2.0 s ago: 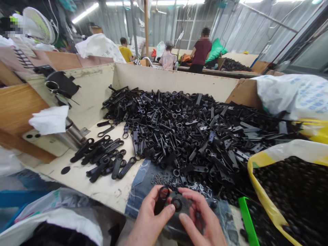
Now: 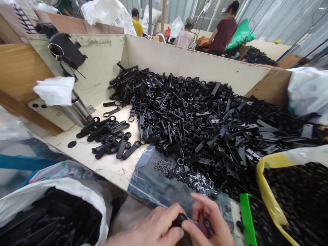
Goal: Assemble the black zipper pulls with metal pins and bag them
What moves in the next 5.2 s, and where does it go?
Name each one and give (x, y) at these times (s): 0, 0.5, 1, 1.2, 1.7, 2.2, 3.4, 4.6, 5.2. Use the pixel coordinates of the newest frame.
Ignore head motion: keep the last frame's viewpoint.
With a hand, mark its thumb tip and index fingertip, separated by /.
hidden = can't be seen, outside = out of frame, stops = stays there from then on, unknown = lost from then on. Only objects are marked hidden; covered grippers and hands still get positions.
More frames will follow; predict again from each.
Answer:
black ring-ended zipper pull: (178, 221) (162, 203) (165, 204) (165, 205) (164, 202) (165, 198) (158, 194) (161, 183) (167, 189)
thin metal needle tool: hidden (190, 196) (185, 193) (183, 192) (174, 194) hidden hidden hidden (194, 192)
left hand: (176, 231)/(183, 225) (166, 216)/(171, 206) (170, 215)/(171, 214) (165, 215)/(166, 197) (166, 212)/(168, 207) (169, 207)/(166, 193) (160, 202)/(164, 196) (173, 184)/(168, 189) (183, 193)/(176, 199)
right hand: (184, 219)/(186, 198) (176, 197)/(172, 195) (175, 201)/(172, 194) (174, 204)/(170, 191) (170, 197)/(166, 194) (179, 195)/(173, 189) (173, 194)/(167, 188) (203, 187)/(195, 190) (186, 195)/(181, 200)

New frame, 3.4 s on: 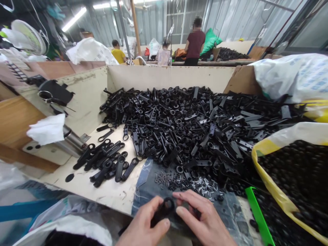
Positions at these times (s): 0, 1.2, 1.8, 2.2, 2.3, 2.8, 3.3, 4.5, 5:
black ring-ended zipper pull: (162, 210) (164, 198) (170, 203) (170, 204) (171, 204) (173, 201) (179, 206) (176, 203) (173, 201)
thin metal needle tool: hidden hidden (197, 200) (200, 202) (200, 203) (204, 206) hidden hidden hidden
left hand: (167, 219)/(170, 212) (175, 196)/(173, 203) (185, 203)/(181, 212) (184, 205)/(180, 212) (184, 206)/(180, 214) (186, 203)/(179, 210) (190, 212)/(186, 214) (175, 209)/(174, 199) (173, 204)/(171, 195)
right hand: (177, 207)/(171, 202) (205, 192)/(201, 197) (190, 205)/(187, 211) (190, 207)/(186, 216) (189, 207)/(186, 216) (189, 210)/(185, 213) (193, 212)/(190, 211) unknown

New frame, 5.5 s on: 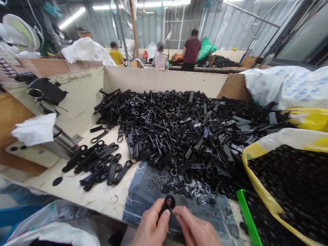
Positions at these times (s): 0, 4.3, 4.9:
black ring-ended zipper pull: (166, 208) (185, 227) (184, 218)
left hand: (166, 209)/(166, 200) (181, 233)/(171, 192) (176, 232)/(171, 216)
right hand: (179, 217)/(172, 218) (180, 223)/(185, 231) (180, 214)/(179, 218)

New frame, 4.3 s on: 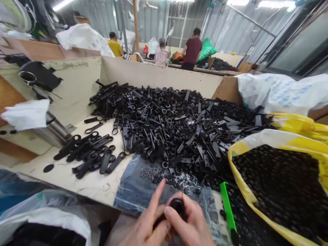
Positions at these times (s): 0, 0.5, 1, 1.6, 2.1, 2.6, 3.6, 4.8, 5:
black ring-ended zipper pull: (172, 210) (171, 204) (175, 217) (126, 184) (89, 156) hidden hidden hidden hidden
black ring-ended zipper pull: hidden hidden hidden hidden hidden (138, 193) (153, 194) (162, 206) (162, 208)
black plastic insert piece: hidden hidden hidden hidden hidden hidden (163, 197) (166, 203) hidden
thin metal needle tool: (183, 193) (181, 190) (187, 203) hidden hidden (161, 172) hidden hidden hidden
left hand: (168, 215)/(162, 181) (163, 216)/(160, 203) unknown
right hand: (167, 206)/(171, 215) (167, 199)/(167, 205) (170, 215)/(167, 219) (153, 190)/(151, 179) (168, 138)/(169, 141) (157, 180)/(155, 182) (164, 202)/(161, 200) (172, 204)/(168, 201) (174, 208)/(168, 203)

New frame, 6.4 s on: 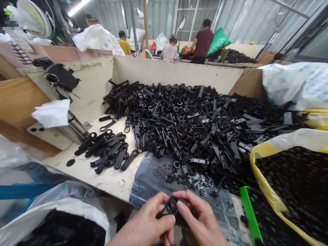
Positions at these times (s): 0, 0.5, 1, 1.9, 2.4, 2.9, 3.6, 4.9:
black ring-ended zipper pull: (168, 208) (162, 216) (150, 174) (154, 179) (158, 182) (161, 184) (164, 188) (173, 198)
thin metal needle tool: hidden hidden (176, 181) (180, 185) (186, 182) (188, 185) (192, 193) hidden
small metal pin: hidden hidden hidden (167, 182) (171, 181) (174, 183) (177, 189) hidden
left hand: (173, 220)/(174, 210) (167, 228)/(168, 219) (149, 174)/(153, 175) (156, 177)/(158, 180) (172, 178)/(170, 186) (175, 179)/(172, 190) (177, 183)/(169, 197) (179, 207)/(180, 199)
right hand: (178, 202)/(172, 198) (174, 223)/(169, 205) (176, 179)/(172, 187) (169, 181)/(168, 184) (174, 180)/(170, 184) (177, 183)/(173, 187) (180, 189)/(178, 194) (184, 201)/(183, 199)

